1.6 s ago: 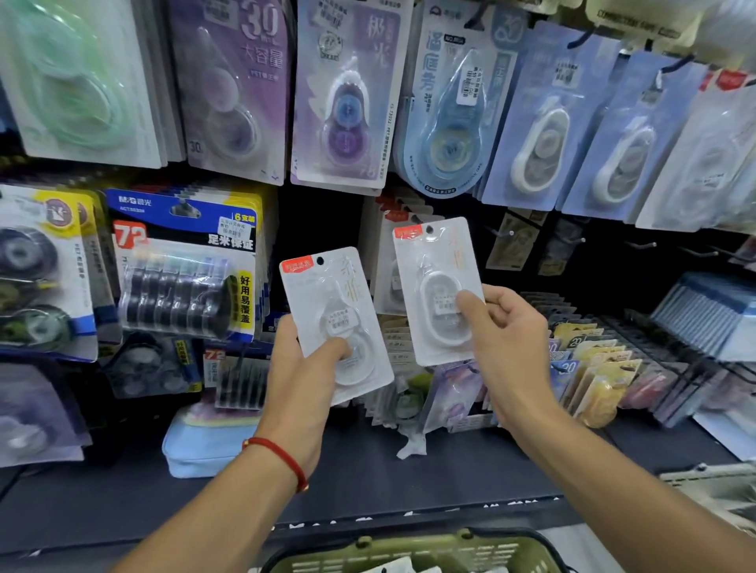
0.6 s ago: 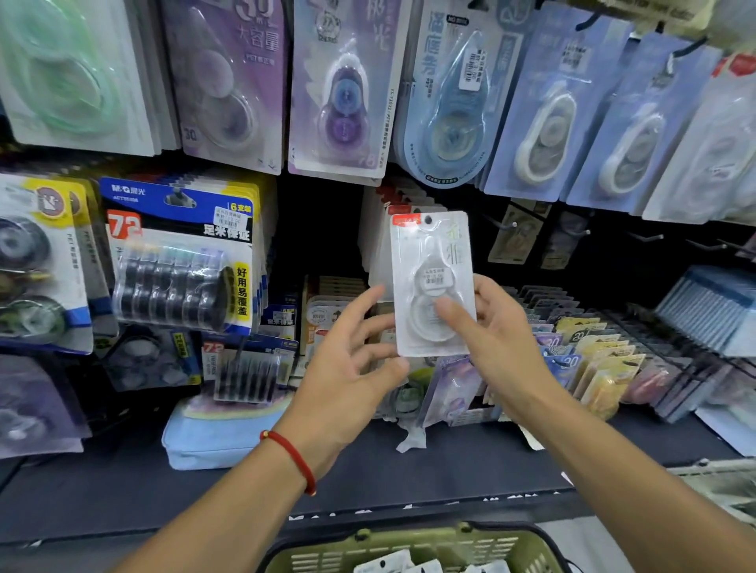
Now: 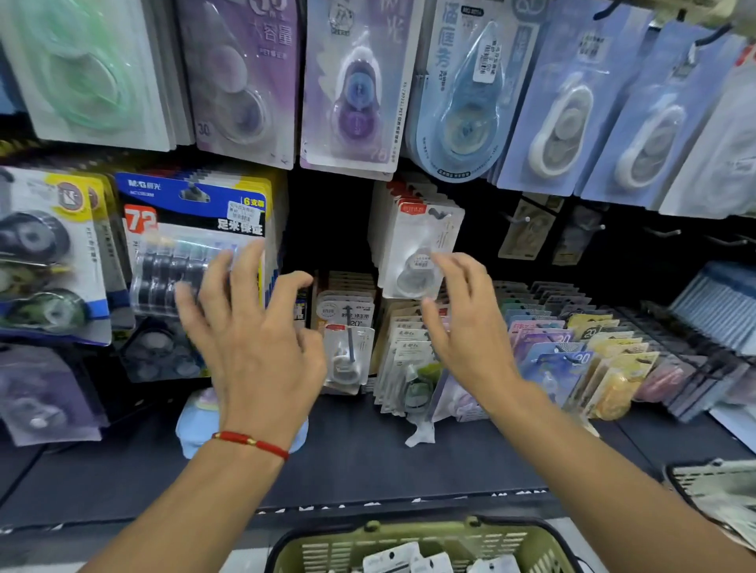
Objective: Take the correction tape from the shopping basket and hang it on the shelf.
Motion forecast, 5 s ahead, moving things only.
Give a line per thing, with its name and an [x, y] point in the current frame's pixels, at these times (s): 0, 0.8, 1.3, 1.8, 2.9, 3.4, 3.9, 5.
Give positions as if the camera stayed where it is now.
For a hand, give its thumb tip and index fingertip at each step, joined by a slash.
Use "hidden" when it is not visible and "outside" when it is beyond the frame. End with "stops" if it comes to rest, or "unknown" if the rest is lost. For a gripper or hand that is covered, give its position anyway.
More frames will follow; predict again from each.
white correction tape pack: hidden hidden hidden outside outside outside outside [420, 547]
left hand: [292, 341]/[300, 292] [335, 450]/[363, 417] outside outside/[349, 571] outside/[427, 540] outside/[396, 556] outside/[402, 551] outside/[431, 520]
right hand: [425, 297]/[439, 254] [435, 422]/[424, 410] outside outside outside outside outside outside/[501, 525]

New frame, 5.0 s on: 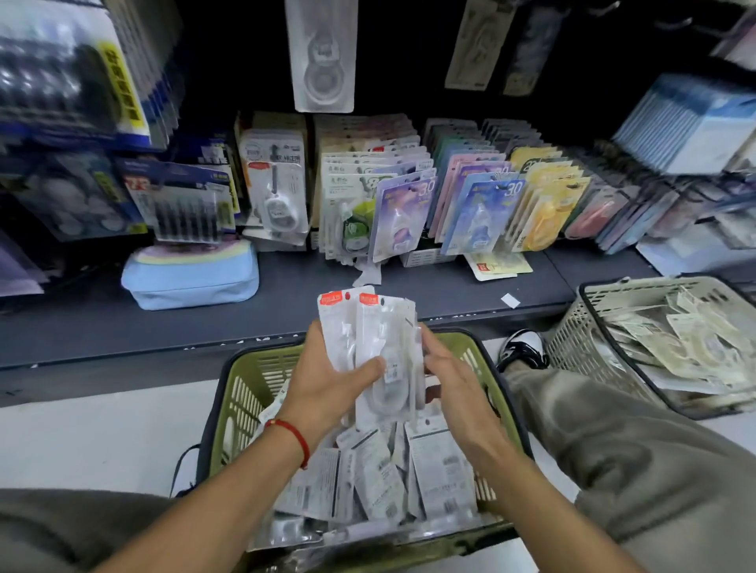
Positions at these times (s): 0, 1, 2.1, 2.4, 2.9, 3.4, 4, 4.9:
white correction tape pack: [340, 337] [274, 103] [210, 76] [244, 89] [220, 62] [288, 78] [343, 68] hidden
white correction tape pack: hidden [235, 111] [249, 164] [253, 178] [193, 120] [245, 134] [226, 102] [339, 80]
white correction tape pack: [386, 360] [336, 86] [294, 92] [341, 62] [347, 56] [335, 11] hidden hidden
left hand: [381, 362]/[351, 318] [306, 104]/[275, 61] [284, 92]/[256, 66] [274, 100]/[238, 63] [255, 84]/[195, 40] [292, 101]/[247, 70] [243, 100]/[201, 47] [305, 164]/[304, 80]
right hand: [425, 348]/[411, 317] [330, 80]/[338, 79] [310, 111]/[316, 105] [359, 92]/[361, 84] [352, 77]/[359, 79] [322, 106]/[326, 93] [346, 108]/[371, 98] [356, 96]/[376, 57]

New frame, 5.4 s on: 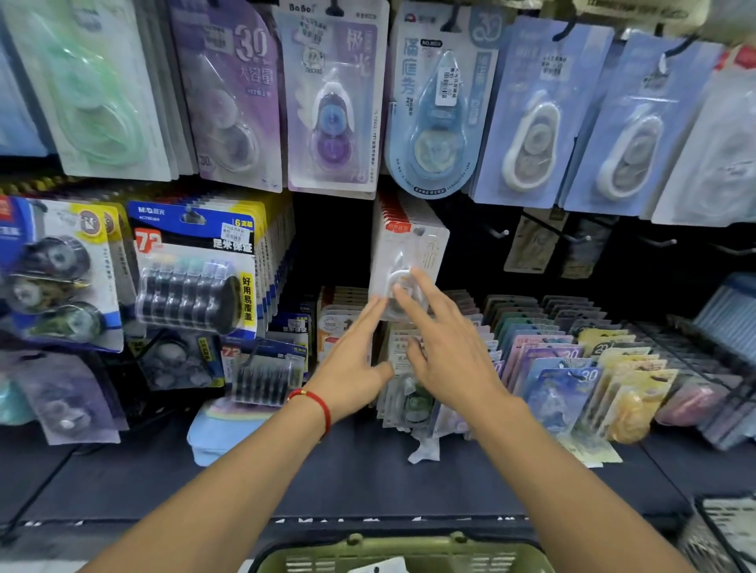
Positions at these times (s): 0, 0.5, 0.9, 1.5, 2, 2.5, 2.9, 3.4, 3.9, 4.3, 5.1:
white correction tape pack: hidden hidden hidden outside outside outside outside outside outside [389, 457] [272, 304]
white correction tape pack: hidden hidden hidden hidden hidden outside outside outside outside [442, 475] [333, 310]
white correction tape pack: hidden hidden hidden hidden hidden outside outside outside outside [489, 479] [420, 284]
left hand: [388, 363]/[386, 292] [355, 486]/[379, 471] outside outside outside outside/[317, 561] outside outside outside/[350, 557] [444, 449]/[401, 388] [338, 321]/[288, 282]
right hand: [416, 339]/[399, 285] [493, 558]/[492, 569] outside outside outside outside outside outside outside [472, 435]/[461, 433] [434, 281]/[429, 280]

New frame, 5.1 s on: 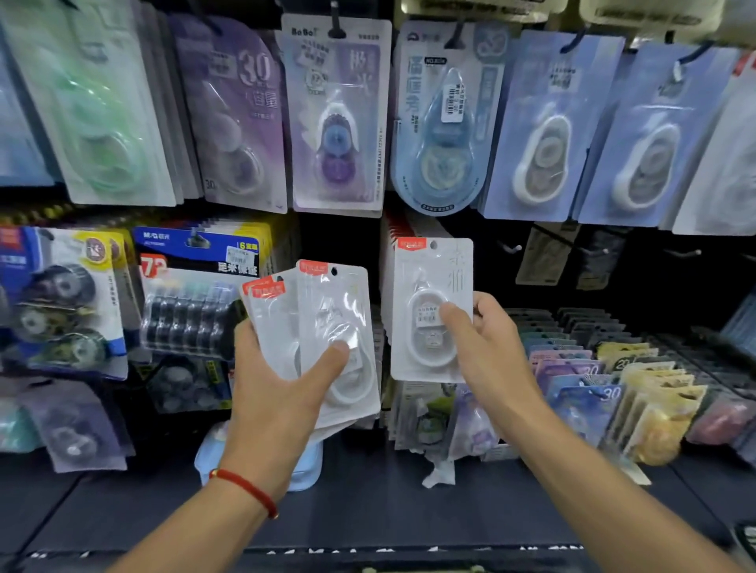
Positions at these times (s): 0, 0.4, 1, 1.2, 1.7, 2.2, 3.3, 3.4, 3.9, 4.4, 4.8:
white correction tape pack: [274, 337] [267, 336] [326, 348] [377, 376] [405, 383] [428, 383] [528, 288] [528, 288] [528, 288] hidden hidden
white correction tape pack: hidden hidden hidden hidden hidden [362, 347] [431, 354] [447, 351] [528, 313] [494, 289] [470, 247]
white correction tape pack: [338, 343] [332, 344] [397, 362] [458, 362] [541, 312] [520, 259] [520, 259] hidden hidden hidden hidden
white correction tape pack: [431, 310] [426, 304] [480, 276] stops
left hand: [345, 347]/[293, 307] [339, 347]/[284, 311] [395, 370]/[342, 317] [419, 374]/[371, 331] [417, 372]/[368, 329] [439, 369]/[389, 333] [431, 379]/[408, 325] [443, 372]/[426, 319] [431, 363]/[448, 304] [409, 375]/[440, 313] [391, 372]/[435, 309]
right hand: [445, 301]/[439, 299] [432, 320]/[445, 304] [407, 352]/[403, 344] [437, 354]/[441, 339] [530, 303]/[532, 291] [466, 345]/[462, 344] [522, 317]/[536, 299] [485, 340]/[483, 329] [534, 313]/[528, 288] [490, 351]/[484, 305] [463, 309]/[456, 264]

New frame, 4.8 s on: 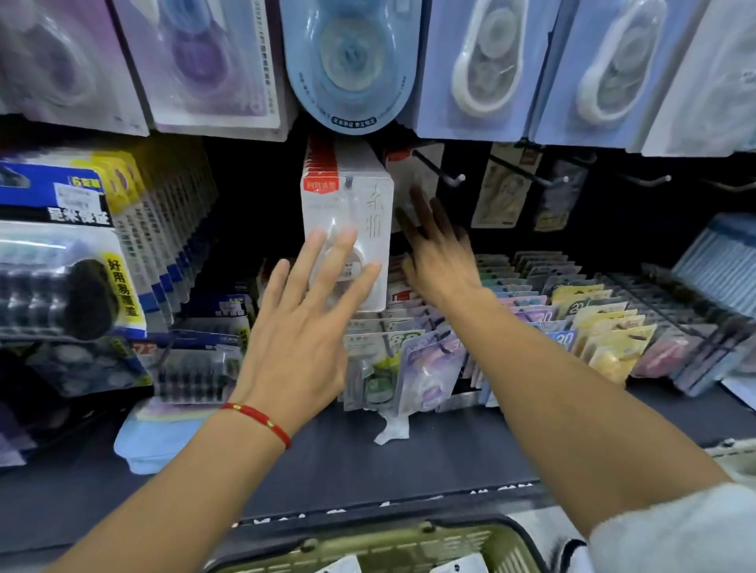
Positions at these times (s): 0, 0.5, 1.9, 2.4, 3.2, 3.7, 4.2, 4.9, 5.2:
white correction tape pack: [413, 183] [412, 202] stops
left hand: [318, 338]/[365, 260] [276, 529]/[291, 468] outside/[405, 558] outside outside outside outside outside outside
right hand: [409, 258]/[400, 206] [491, 479]/[483, 456] outside outside outside outside outside outside/[553, 571] outside/[566, 567]

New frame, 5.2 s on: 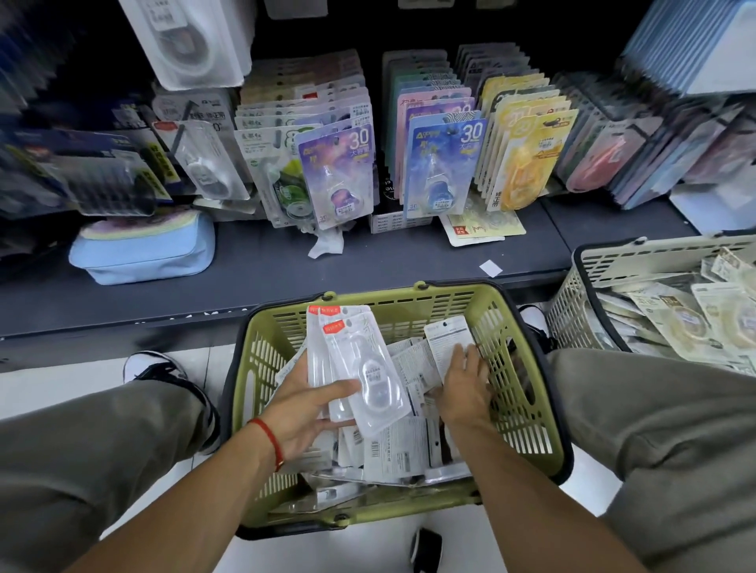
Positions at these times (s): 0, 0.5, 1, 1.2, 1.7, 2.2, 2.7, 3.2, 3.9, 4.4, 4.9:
white correction tape pack: [317, 348] [313, 303] [203, 69] outside outside outside outside outside [136, 49] [200, 27] outside
white correction tape pack: [333, 348] [332, 298] outside outside outside outside [132, 11] [128, 2] outside outside hidden
white correction tape pack: [367, 372] [361, 332] [258, 117] [203, 56] [140, 40] [176, 55] outside outside outside hidden hidden
white correction tape pack: [451, 351] [446, 337] [333, 105] outside outside outside outside hidden hidden hidden hidden
left hand: [363, 390]/[347, 345] [358, 345]/[342, 295] [290, 129]/[258, 56] [214, 66]/outside [172, 61]/outside [187, 70]/outside [164, 50]/outside [161, 48]/outside [163, 83]/[130, 25] [209, 80]/[176, 26] [226, 100]/[192, 27]
right hand: [439, 392]/[464, 340] [463, 334]/[450, 341] [353, 79]/[348, 99] outside outside [213, 51]/[228, 45] outside outside outside [225, 45]/[236, 50] outside

